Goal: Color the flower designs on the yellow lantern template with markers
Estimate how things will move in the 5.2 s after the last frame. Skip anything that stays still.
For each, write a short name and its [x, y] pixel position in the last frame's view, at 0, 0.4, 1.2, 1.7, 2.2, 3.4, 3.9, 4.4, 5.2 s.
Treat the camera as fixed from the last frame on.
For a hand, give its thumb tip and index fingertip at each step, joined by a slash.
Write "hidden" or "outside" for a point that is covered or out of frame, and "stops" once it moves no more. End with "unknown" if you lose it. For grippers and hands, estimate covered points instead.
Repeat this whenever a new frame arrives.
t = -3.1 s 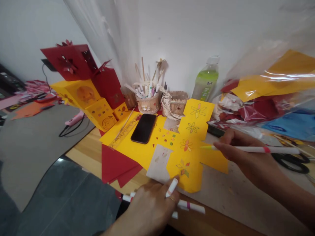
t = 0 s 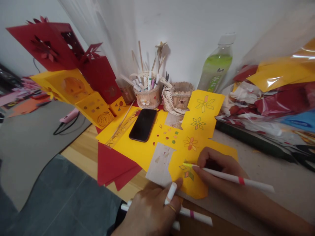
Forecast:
left hand: [175, 198]/[179, 192] [178, 198]/[178, 196] [176, 197]/[175, 201] [177, 197]/[177, 199] [177, 199]/[176, 199] [176, 200]/[177, 198] [173, 196]/[179, 195] [174, 195]/[175, 199] [178, 197]/[181, 190]
right hand: [193, 166]/[206, 172] [190, 169]/[201, 176] [192, 166]/[204, 175] stops

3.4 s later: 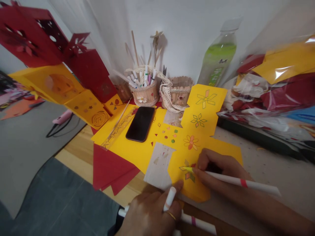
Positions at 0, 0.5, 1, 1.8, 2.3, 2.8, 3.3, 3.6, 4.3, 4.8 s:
left hand: [176, 206]/[177, 202] [173, 202]/[179, 198] [173, 201]/[175, 203] [178, 203]/[181, 194] [173, 201]/[177, 203] [172, 203]/[181, 198] [172, 202]/[176, 202] [174, 201]/[174, 203] [176, 203]/[184, 194] [171, 202]/[177, 201]

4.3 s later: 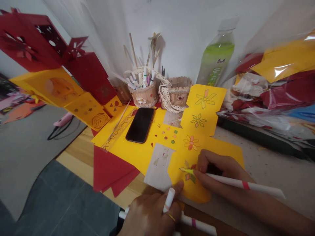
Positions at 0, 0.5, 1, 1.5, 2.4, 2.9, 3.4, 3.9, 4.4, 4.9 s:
white marker with yellow tip and pink band: [232, 182] [232, 182] [231, 182] [232, 180] [240, 175] [246, 155] [249, 153] outside [252, 149] [232, 158]
bunch of white markers: [167, 213] [167, 214] [167, 213] [167, 213] [167, 214] [166, 212] [126, 195] [116, 170] [146, 127] [163, 120]
left hand: [177, 205]/[184, 195] [172, 203]/[178, 202] [174, 205]/[175, 206] [173, 202]/[178, 201] [172, 205]/[176, 203] [169, 209]/[178, 208] [150, 193]/[143, 192] [145, 154]/[137, 152] [171, 120]/[163, 122] [181, 118]/[170, 118]
right hand: [194, 170]/[208, 179] [193, 171]/[207, 180] [193, 170]/[207, 179] [194, 169]/[207, 178] [199, 165]/[213, 172] [210, 142]/[223, 158] [230, 136]/[225, 151] outside/[314, 126] [232, 143]/[220, 134] [225, 158]/[208, 148]

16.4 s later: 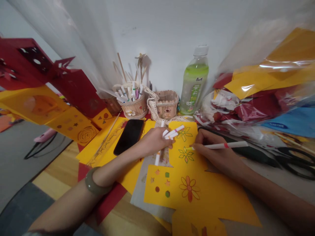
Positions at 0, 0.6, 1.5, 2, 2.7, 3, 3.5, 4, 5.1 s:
white marker with yellow tip and pink band: [218, 146] [229, 139] [216, 148] [215, 150] [239, 148] [259, 157] [227, 166] [213, 165] [226, 174]
bunch of white markers: [166, 136] [163, 134] [153, 150] [154, 150] [154, 149] [153, 142] [155, 145] [157, 148] [153, 156]
left hand: [172, 142]/[169, 142] [175, 138]/[170, 138] [176, 149]/[168, 150] [176, 154]/[164, 151] [175, 151]/[165, 150] [170, 136]/[169, 140] [174, 152]/[165, 147] [177, 159]/[167, 152] [185, 169]/[183, 149]
right hand: [193, 145]/[202, 149] [206, 130]/[217, 140] [193, 139]/[191, 133] [192, 141]/[191, 138] [215, 132]/[223, 148] [236, 142]/[234, 150] [211, 153]/[216, 167] [200, 156]/[205, 168] [249, 155]/[216, 167]

